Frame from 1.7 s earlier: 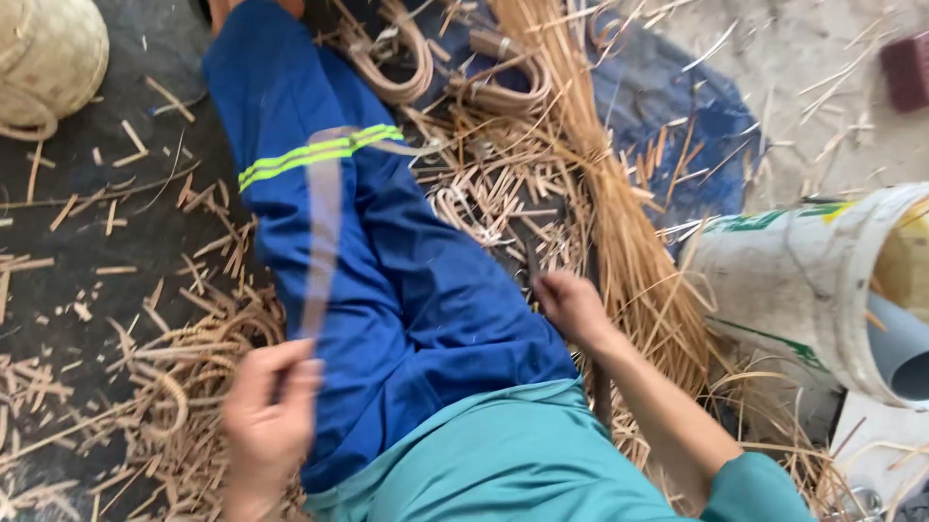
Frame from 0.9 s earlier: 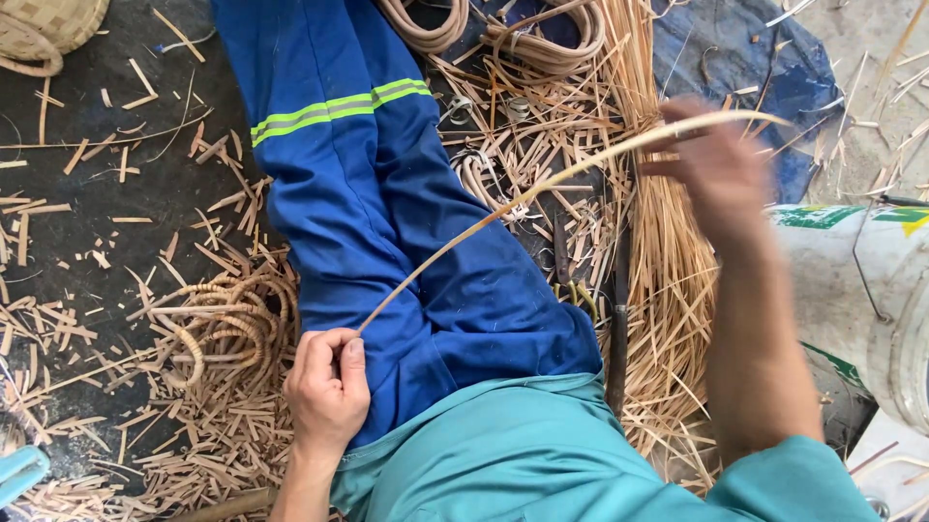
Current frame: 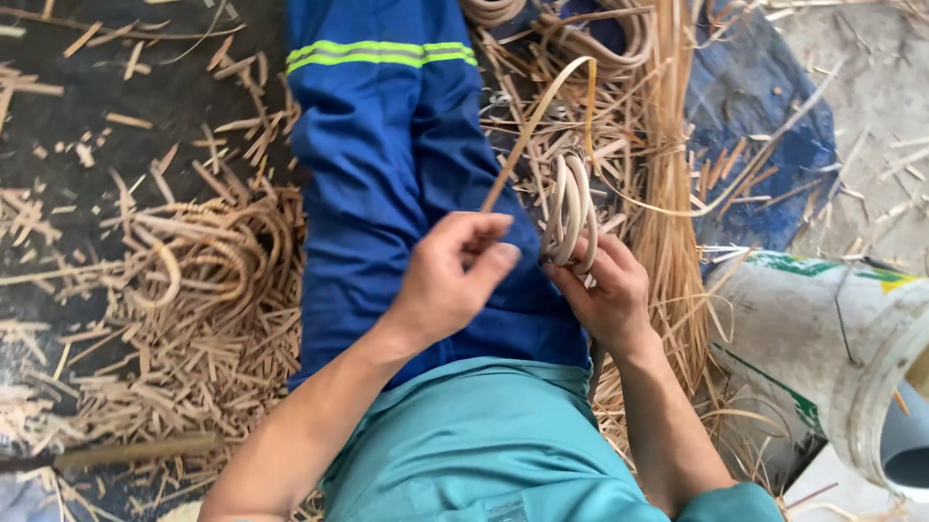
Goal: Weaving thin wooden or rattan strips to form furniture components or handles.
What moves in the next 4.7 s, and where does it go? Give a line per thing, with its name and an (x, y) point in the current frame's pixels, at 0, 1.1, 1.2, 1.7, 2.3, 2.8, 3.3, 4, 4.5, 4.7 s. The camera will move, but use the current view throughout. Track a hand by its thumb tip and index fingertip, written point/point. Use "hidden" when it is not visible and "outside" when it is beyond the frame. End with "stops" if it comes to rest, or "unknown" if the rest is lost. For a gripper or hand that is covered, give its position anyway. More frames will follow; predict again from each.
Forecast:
long thin flat rattan strip: (589, 70) (484, 118) (500, 114) (387, 86) (470, 33) (549, 263) (505, 129) (518, 192) (577, 150) (541, 150)
tied bundle of U-shaped rattan rods: (569, 210) (522, 213) (530, 206) (606, 164) (569, 202) stops
U-shaped rattan rod: hidden (452, 223) (424, 223) (364, 232) (421, 291) (195, 300) (256, 318) (322, 371) (367, 337) (396, 355)
U-shaped rattan rod: hidden hidden (422, 209) (384, 215) (389, 202) stops
left hand: (503, 249)/(502, 223) (443, 254)/(443, 206) (424, 247)/(422, 201) (378, 237)/(381, 224) (412, 306)/(422, 279) (199, 327)/(213, 309) (284, 329)/(288, 311) (352, 324)/(349, 287) (396, 316)/(384, 308) (421, 358)/(431, 340)
right hand: (549, 268)/(559, 237) (498, 283)/(513, 263) (508, 271)/(522, 262) (571, 222)/(584, 206) (502, 302)/(484, 283) (654, 268)/(662, 243) (797, 237)/(805, 216) (415, 407)/(406, 392) (592, 239)/(606, 228) (516, 267)/(510, 251)

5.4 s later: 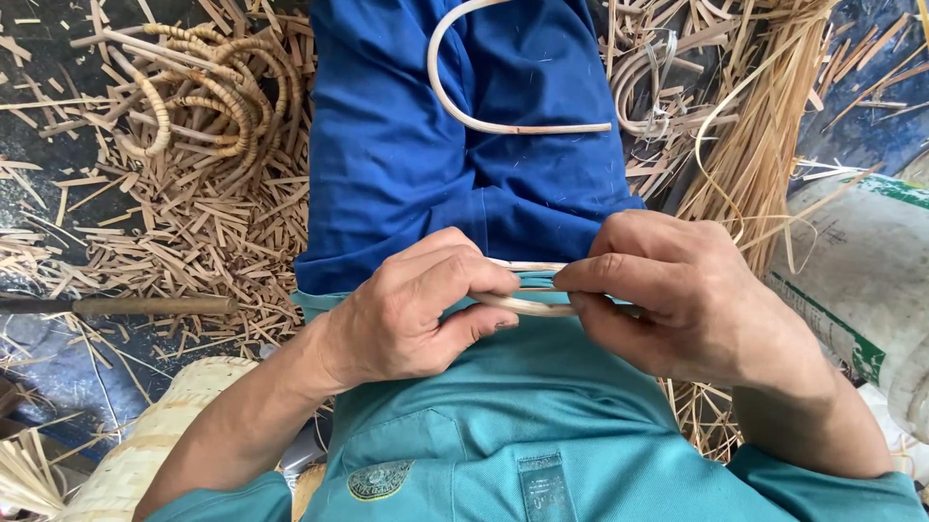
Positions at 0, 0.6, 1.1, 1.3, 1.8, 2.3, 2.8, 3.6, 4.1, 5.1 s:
long thin flat rattan strip: (704, 138) (706, 117) (699, 90) (700, 117) (679, 211) (630, 221) (603, 136) (626, 493) (614, 201) (620, 189)
U-shaped rattan rod: (472, 287) (484, 290) (460, 246) (453, 237) (443, 233) (463, 242) (480, 254) (438, 224) (463, 252) (449, 231)
left hand: (513, 321)/(507, 286) (503, 317)/(506, 290) (485, 266)/(470, 243) (480, 250)/(463, 233) (466, 238)/(455, 229) (477, 265)/(474, 257) (479, 264)/(481, 249) (450, 231)/(441, 215) (470, 265)/(459, 260) (454, 234)/(453, 226)
right hand: (583, 300)/(567, 280) (629, 306)/(588, 281) (579, 264)/(570, 235) (530, 276)/(523, 255) (534, 288)/(498, 255) (490, 222)/(481, 215) (465, 229)/(487, 244) (492, 283)/(476, 265) (465, 209)/(474, 198) (699, 134)/(702, 126)

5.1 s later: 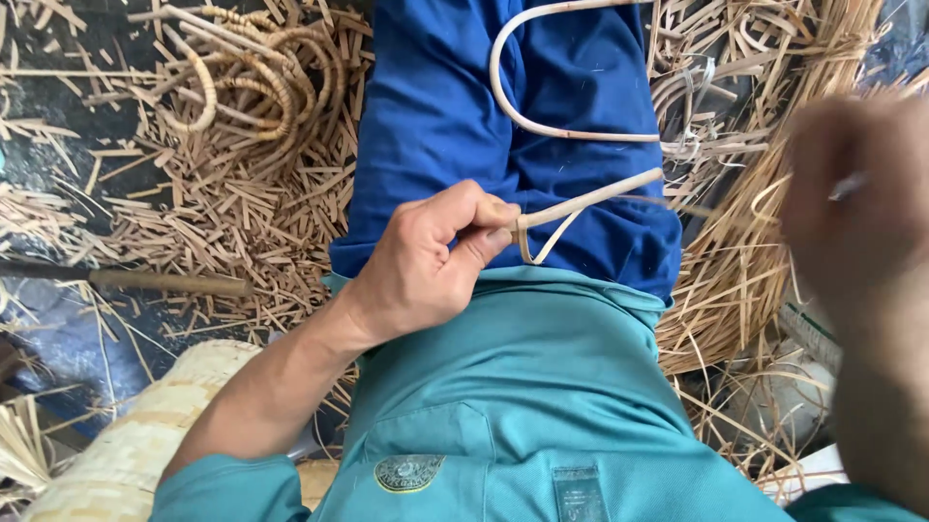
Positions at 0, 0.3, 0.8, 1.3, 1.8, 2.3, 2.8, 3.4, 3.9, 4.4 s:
long thin flat rattan strip: (675, 206) (618, 128) (619, 290) (619, 240) (631, 189) (660, 211) (624, 266) (634, 224) (597, 248) (602, 251)
U-shaped rattan rod: (501, 225) (508, 211) (506, 239) (513, 258) (523, 248) (520, 236) (513, 273) (534, 253) (508, 246) (526, 266)
left hand: (505, 228)/(505, 221) (508, 218)/(508, 214) (518, 250)/(511, 248) (522, 271)/(525, 257) (522, 249)/(530, 233) (516, 244)/(523, 238) (526, 278)/(518, 271) (528, 255)/(544, 233) (524, 254)/(502, 249) (524, 271)/(533, 245)
right hand: (755, 164)/(758, 157) (519, 261)/(515, 241) (537, 247)/(545, 225) (511, 228)/(538, 251) (644, 147)/(672, 176) (534, 280)/(520, 272) (527, 246)/(546, 246) (515, 218)/(541, 237) (508, 205)/(525, 201) (511, 232)/(542, 238)

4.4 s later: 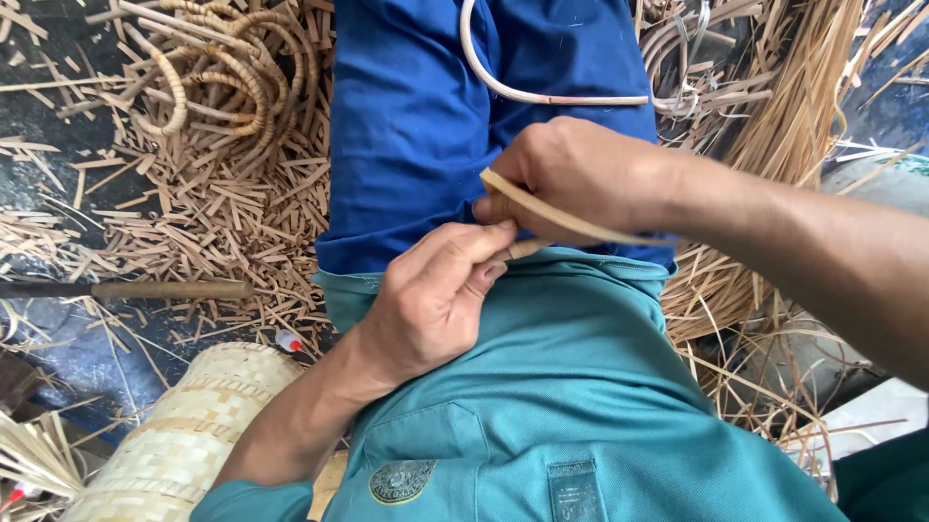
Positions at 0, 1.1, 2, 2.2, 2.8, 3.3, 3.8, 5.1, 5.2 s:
long thin flat rattan strip: (581, 226) (669, 175) (610, 240) (596, 285) (657, 224) (676, 140) (611, 346) (682, 140) (696, 148)
U-shaped rattan rod: (501, 252) (479, 228) (491, 220) (491, 219) (518, 251) (512, 230) (520, 246) (512, 242) (516, 266)
left hand: (500, 257)/(504, 230) (481, 232)/(492, 223) (483, 227)/(485, 215) (487, 227)/(493, 217) (519, 263)/(513, 241) (500, 239)/(506, 223) (525, 255)/(531, 237) (500, 247)/(521, 235) (517, 268)/(535, 255)
right hand: (485, 217)/(519, 219) (504, 268)/(489, 264) (755, 58)/(779, 45) (653, 196)/(667, 164) (517, 202)/(526, 204) (787, 41)/(810, 24) (547, 259)/(540, 246) (513, 286)/(509, 283) (516, 283)/(521, 270)

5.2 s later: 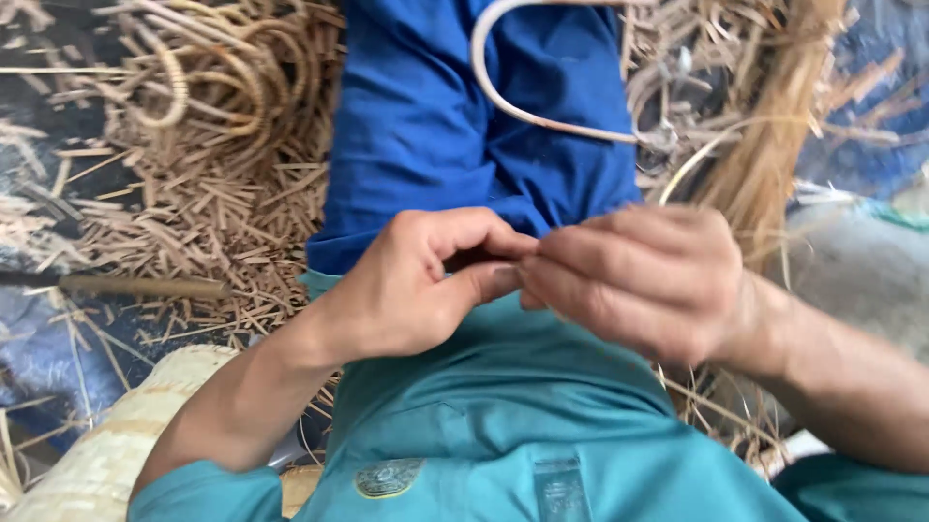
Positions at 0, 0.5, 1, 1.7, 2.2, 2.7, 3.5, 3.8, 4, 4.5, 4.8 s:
long thin flat rattan strip: (697, 160) (733, 243) (603, 364) (728, 228) (638, 199) (797, 213) (598, 229) (492, 223) (539, 170) (631, 223) (581, 141)
U-shaped rattan rod: (520, 264) (560, 270) (519, 223) (554, 260) (540, 236) (561, 262) (552, 239) (466, 210) (477, 200) (528, 251) (518, 222)
left hand: (522, 265)/(539, 254) (543, 280)/(556, 248) (508, 232)/(518, 221) (539, 267)/(555, 240) (534, 244)/(540, 232) (553, 274)/(546, 249) (524, 238)/(547, 216) (449, 205)/(464, 183) (461, 202)/(473, 199) (515, 272)/(507, 252) (504, 229)/(516, 200)
right hand: (523, 276)/(531, 262) (536, 224)/(542, 242) (643, 209)/(634, 188) (541, 210)/(555, 233) (598, 263)/(580, 251) (561, 213)/(564, 231) (618, 273)/(634, 209) (512, 221)/(523, 185) (502, 239)/(489, 232) (522, 213)/(530, 210) (528, 182)/(529, 203)

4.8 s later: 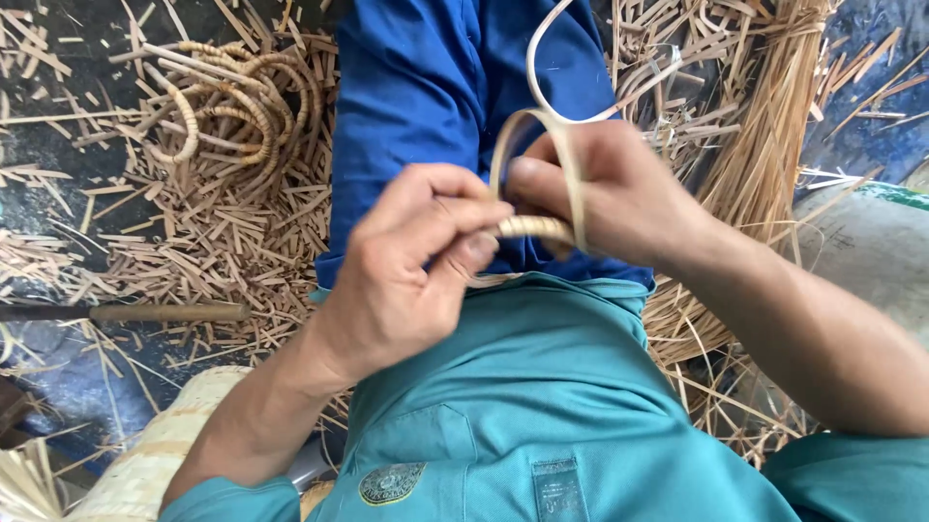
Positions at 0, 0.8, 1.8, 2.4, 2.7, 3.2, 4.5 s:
long thin flat rattan strip: (563, 145) (674, 209) (683, 223) (573, 177) (560, 327) (618, 220) (796, 223)
U-shaped rattan rod: (505, 228) (497, 223) (512, 239) (528, 221) (522, 259) (549, 252) (567, 258)
left hand: (493, 235)/(502, 208) (488, 227)/(505, 220) (497, 240)/(508, 220) (515, 220)/(519, 216) (527, 255)/(527, 251) (534, 262)/(542, 225) (552, 275)/(545, 255)
right hand: (517, 188)/(521, 208) (502, 257)/(486, 260) (644, 187)/(645, 187) (520, 269)/(511, 262) (532, 252)/(535, 233) (549, 190)/(550, 224) (562, 212)/(567, 229)

